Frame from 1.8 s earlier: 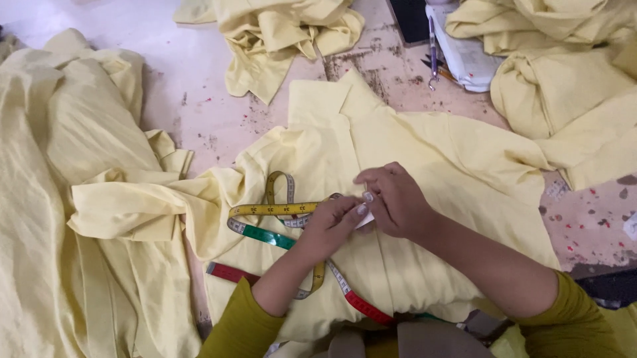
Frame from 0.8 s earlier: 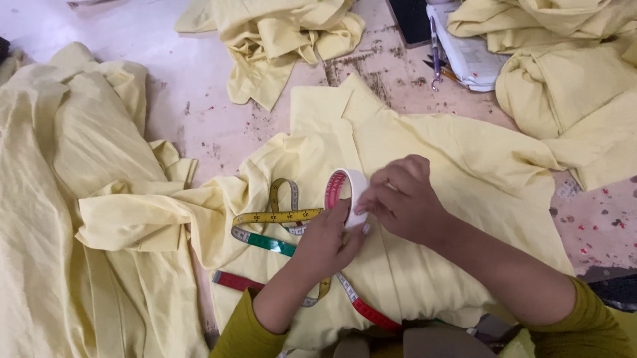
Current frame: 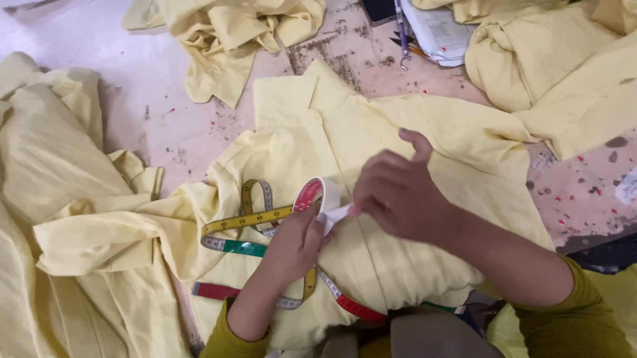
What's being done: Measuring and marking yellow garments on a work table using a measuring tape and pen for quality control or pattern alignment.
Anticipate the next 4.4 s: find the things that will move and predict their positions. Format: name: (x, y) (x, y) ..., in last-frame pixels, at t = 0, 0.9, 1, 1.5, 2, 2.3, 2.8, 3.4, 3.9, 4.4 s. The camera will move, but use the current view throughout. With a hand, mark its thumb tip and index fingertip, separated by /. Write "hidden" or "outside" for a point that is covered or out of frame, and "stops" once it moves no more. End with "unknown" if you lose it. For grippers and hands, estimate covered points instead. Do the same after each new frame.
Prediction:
white masking tape roll: (317, 203) (325, 207) (344, 217) (347, 207) (360, 48) (348, 41) stops
strip of white masking tape: (336, 214) (378, 193) (375, 191) (375, 185) stops
purple pen with charm: (401, 28) (401, 28) (401, 28) (401, 28) (401, 24) (400, 22) (438, 11) (410, 153) (425, 156) (416, 157)
left hand: (324, 221)/(335, 236) (364, 259)/(356, 210) (383, 275)/(370, 225) (367, 252)/(358, 232) (327, 214)/(330, 190) (333, 213)/(342, 195) (339, 221)/(346, 202) (381, 202)/(381, 173) (377, 201)/(373, 163) (379, 201)/(375, 159)
right hand: (346, 202)/(363, 199) (375, 185)/(383, 172) (373, 183)/(380, 170) (367, 169)/(362, 136) (387, 58)/(380, 40) (405, 30)/(400, 31) (441, 23)/(437, 23) (418, 129)/(395, 136) (371, 172)/(384, 162) (375, 177)/(388, 177)

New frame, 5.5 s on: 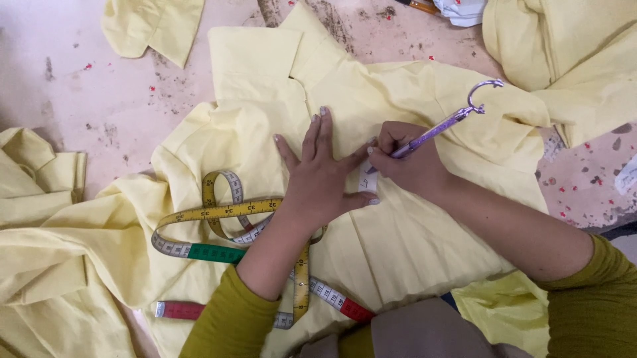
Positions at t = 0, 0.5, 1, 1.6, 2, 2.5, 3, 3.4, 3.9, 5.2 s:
purple pen with charm: (426, 136) (431, 133) (432, 129) (435, 127) (437, 124) (449, 116) (582, 80) (622, 62) (452, 128) (436, 127)
left hand: (377, 199)/(368, 149) (378, 199)/(369, 147) (375, 199)/(369, 147) (376, 199)/(372, 145) (375, 199)/(371, 146) (377, 200)/(373, 144) (383, 220)/(365, 133) (388, 222)/(365, 133) (381, 201)/(365, 135) (379, 199)/(362, 134)
right hand: (375, 152)/(392, 156) (378, 150)/(394, 154) (380, 143)/(396, 146) (382, 136)/(399, 142) (381, 140)/(397, 142) (392, 120)/(410, 127) (543, 39)/(572, 29) (540, 50)/(538, 51) (380, 148)/(396, 140) (377, 149)/(389, 144)

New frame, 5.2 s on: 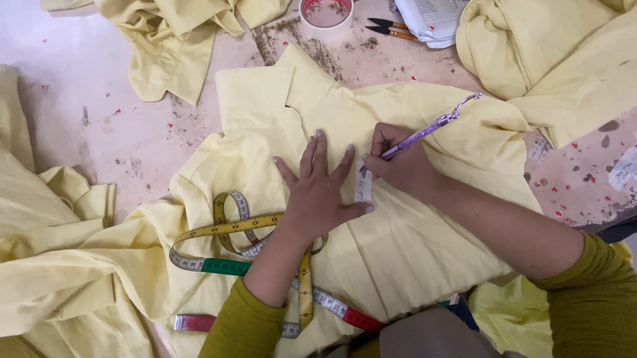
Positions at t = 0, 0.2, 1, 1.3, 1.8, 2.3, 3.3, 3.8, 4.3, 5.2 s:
purple pen with charm: (415, 137) (413, 139) (418, 136) (528, 70) (377, 46) (387, 47) (414, 51) (414, 51) hidden hidden
multicolored measuring tape: (237, 254) (237, 254) (237, 254) (237, 254) (237, 254) (237, 254) (282, 278) (384, 33) (412, 26) (412, 26)
yellow collared shirt: (346, 219) (346, 219) (346, 219) (346, 219) (346, 219) (346, 219) (346, 219) (346, 219) (341, 227) (2, 270)
left hand: (371, 207)/(352, 150) (371, 208)/(352, 150) (372, 208)/(353, 150) (371, 232)/(349, 150) (373, 235)/(342, 145) (337, 190)/(318, 134) (321, 299)/(308, 290) (273, 232)/(258, 212) (326, 176)/(257, 126) outside
right hand: (367, 162)/(377, 156) (369, 161)/(378, 156) (374, 152)/(383, 149) (473, 55)/(470, 62) (399, 31)/outside (390, 37)/(386, 4) outside/(289, 237) outside (355, 102)/(352, 71) (408, 83)/(403, 63)

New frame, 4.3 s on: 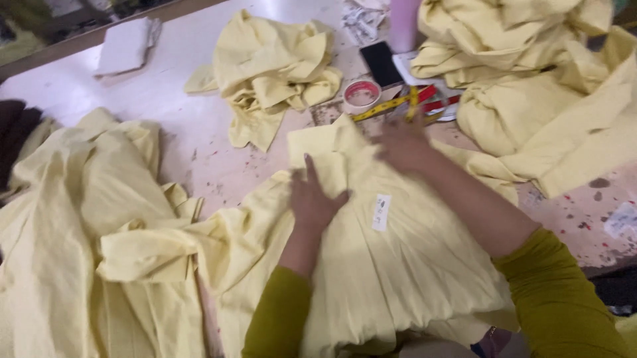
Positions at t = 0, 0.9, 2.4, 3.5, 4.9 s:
yellow collared shirt: (360, 242) (133, 235) (126, 237) stops
yellow shirt with neck label: (274, 72) (274, 72) (267, 60) (262, 199) (444, 181)
left hand: (349, 193)/(305, 155) (108, 174)/(63, 148) (305, 217)/(287, 190) (210, 180)/(190, 160) (345, 261)/(344, 224)
right hand: (376, 149)/(376, 128) (411, 134)/(408, 121) (286, 122)/(283, 120) (313, 226)/(306, 216) (403, 197)/(410, 160)

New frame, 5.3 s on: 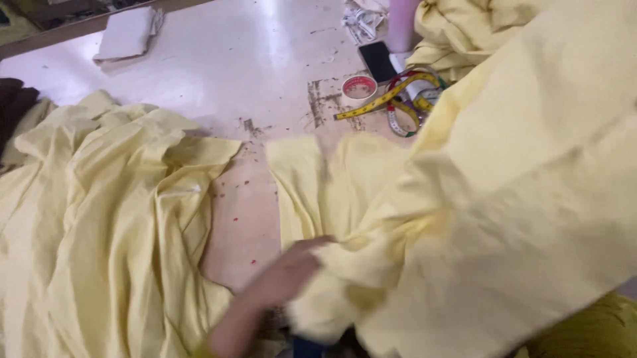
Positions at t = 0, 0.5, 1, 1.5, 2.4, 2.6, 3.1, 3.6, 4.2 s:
yellow shirt with neck label: (448, 229) (351, 218) (349, 217) (364, 203) (344, 215) (347, 218) (357, 218) (368, 224) (351, 210)
left hand: (327, 247)/(342, 236) (233, 198)/(225, 180) (328, 156)/(330, 173) (316, 153)/(293, 128) (311, 181)/(314, 166) (321, 187)/(328, 173) (321, 201)/(305, 174) (301, 220)/(291, 206) (250, 136)/(242, 136)
right hand: (498, 46)/(532, 10) (484, 141)/(493, 132) (426, 182)/(428, 155) (471, 199)/(490, 176) (471, 256)/(466, 257) (430, 206)/(433, 210) (514, 247)/(530, 242) (544, 120)/(540, 111) (372, 89)/(376, 84)

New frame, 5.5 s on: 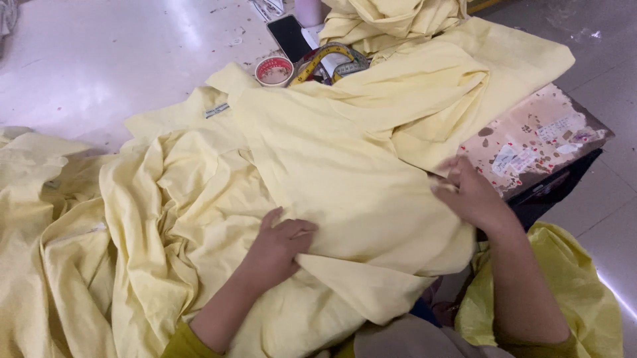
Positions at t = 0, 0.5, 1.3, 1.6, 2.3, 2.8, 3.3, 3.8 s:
yellow shirt with neck label: (289, 204) (291, 209) (282, 202) (280, 206) (277, 205) (269, 208) (281, 205) (295, 200)
left hand: (303, 253)/(303, 252) (324, 303)/(334, 260) (93, 294)/(42, 287) (140, 277)/(116, 276) (166, 326)/(147, 323) (171, 318)/(184, 325) (189, 313)/(164, 330) (321, 271)/(301, 277)
right hand: (438, 187)/(446, 165) (350, 159)/(351, 119) (87, 206)/(90, 200) (145, 174)/(140, 164) (174, 150)/(177, 139) (141, 113)/(136, 109) (181, 132)/(186, 135) (234, 80)/(234, 66)

